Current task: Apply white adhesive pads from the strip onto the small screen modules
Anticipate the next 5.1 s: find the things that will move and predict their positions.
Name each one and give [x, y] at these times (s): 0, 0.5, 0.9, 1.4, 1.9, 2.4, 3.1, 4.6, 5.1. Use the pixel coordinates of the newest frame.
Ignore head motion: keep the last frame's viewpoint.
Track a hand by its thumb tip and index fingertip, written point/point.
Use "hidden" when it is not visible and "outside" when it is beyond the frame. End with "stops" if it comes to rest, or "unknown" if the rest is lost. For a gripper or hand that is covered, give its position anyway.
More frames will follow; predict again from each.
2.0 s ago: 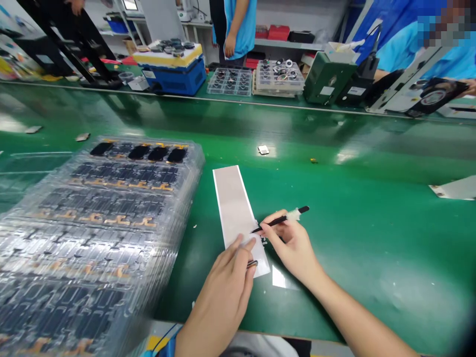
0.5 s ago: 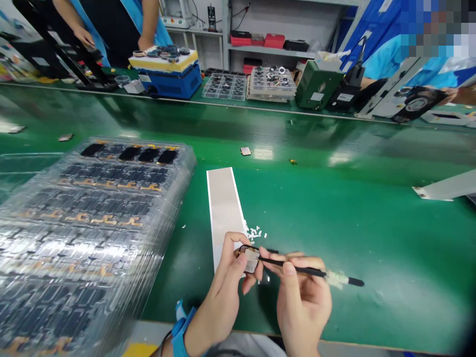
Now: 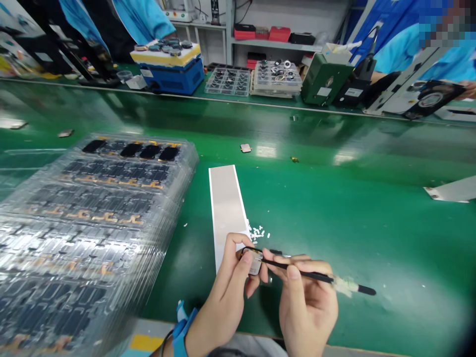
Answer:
black tweezers with taped handle: [316, 277] [317, 279] [336, 287] [332, 271] [318, 259] [320, 259] [319, 258] [357, 344] [336, 324]
small screen module: [251, 261] [251, 261] [244, 257] [263, 263] [264, 263] [266, 264] [264, 264] [254, 268] [257, 266]
left hand: [248, 247]/[256, 256] [249, 247]/[254, 255] [254, 246]/[247, 253] [265, 263]/[270, 266] [266, 263]/[270, 264] [268, 266]/[271, 265] [267, 266]/[268, 265] [266, 272]/[279, 263] [259, 263]/[271, 230]
right hand: [292, 264]/[295, 268] [291, 266]/[293, 271] [309, 273]/[317, 278] [297, 262]/[298, 261] [291, 255]/[296, 254] [290, 254]/[296, 254] [290, 254]/[296, 252] [298, 302]/[323, 319] [295, 289]/[312, 303]

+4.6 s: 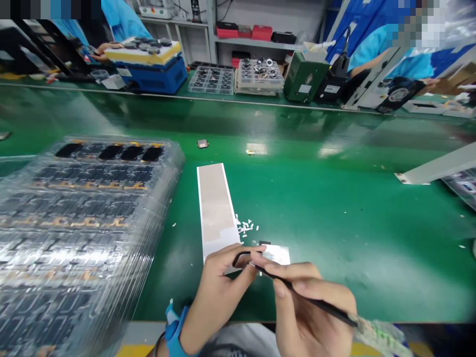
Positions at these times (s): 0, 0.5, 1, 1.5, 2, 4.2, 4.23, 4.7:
black tweezers with taped handle: [327, 308] [312, 295] [306, 280] [306, 281] [305, 280] [277, 151] [276, 153] [290, 207]
small screen module: [242, 259] [242, 256] [242, 247] [243, 245] [243, 244] [270, 151] [269, 151] [243, 150]
left hand: [254, 261]/[265, 251] [247, 254]/[257, 221] [250, 255]/[255, 220] [248, 253]/[252, 219] [248, 253]/[252, 219] [27, 223]/[65, 182] [22, 190]/[59, 162] [77, 141]/[69, 137]
right hand: [280, 282]/[298, 291] [278, 271]/[291, 280] [274, 261]/[287, 268] [273, 262]/[286, 268] [274, 262]/[286, 267] [272, 155]/[279, 153] [272, 157]/[278, 155] [280, 200]/[284, 194]

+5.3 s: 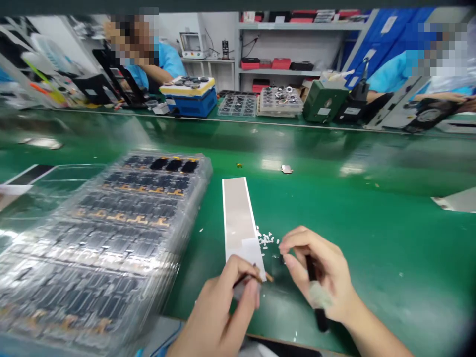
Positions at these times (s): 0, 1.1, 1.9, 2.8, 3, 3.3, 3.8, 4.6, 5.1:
black tweezers with taped handle: [315, 286] [286, 248] [292, 246] [288, 251] [287, 238] [298, 228] [266, 225] [322, 264] [324, 269]
small screen module: [249, 279] [250, 257] [253, 261] [254, 263] [255, 262] [251, 285] [247, 277] [260, 261] [261, 263]
left hand: [256, 289]/[265, 292] [255, 255]/[259, 260] [260, 257]/[257, 263] [258, 258]/[258, 264] [257, 256]/[258, 264] [252, 284]/[260, 280] [243, 277]/[254, 269] [253, 250]/[261, 260] [255, 254]/[262, 260]
right hand: [284, 257]/[282, 255] [279, 241]/[275, 246] [263, 253]/[266, 267] [261, 254]/[269, 266] [272, 239]/[271, 253] [283, 226]/[277, 238] [245, 228]/[253, 233] [296, 259]/[300, 260] [295, 262]/[299, 263]

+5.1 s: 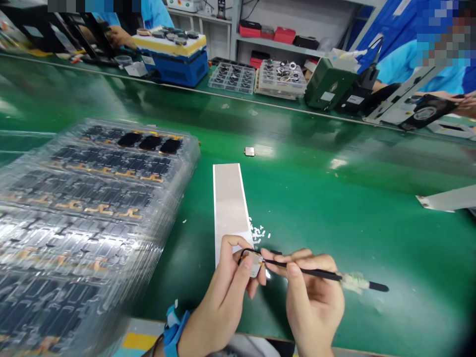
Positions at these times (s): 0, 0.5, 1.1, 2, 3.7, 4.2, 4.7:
black tweezers with taped handle: [324, 275] [320, 268] [321, 268] [330, 267] [341, 274] [344, 291] [345, 298]
small screen module: [252, 262] [252, 262] [252, 262] [267, 270] [259, 272] hidden hidden
left hand: [246, 253]/[253, 259] [245, 253]/[252, 259] [246, 252]/[252, 259] [270, 270]/[273, 274] [270, 270]/[271, 270] unknown
right hand: [290, 263]/[297, 267] [290, 261]/[296, 263] [289, 260]/[295, 262] [299, 259]/[302, 258] [315, 263]/[319, 265] [317, 275]/[319, 278] [316, 282]/[322, 287]

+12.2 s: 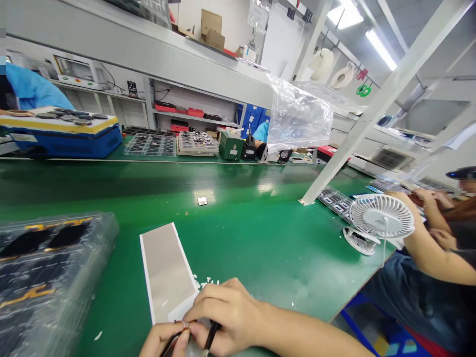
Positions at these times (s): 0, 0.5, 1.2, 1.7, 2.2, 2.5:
black tweezers with taped handle: [210, 337] [213, 320] [216, 300] [224, 258] [195, 349] [195, 342]
small screen module: hidden hidden [155, 349] [158, 342] [170, 342] [174, 336]
right hand: [192, 330]/[187, 322] [188, 342]/[188, 330] [205, 284]/[198, 290] [214, 265]/[208, 273] [199, 310]/[182, 307] [196, 308]/[185, 313]

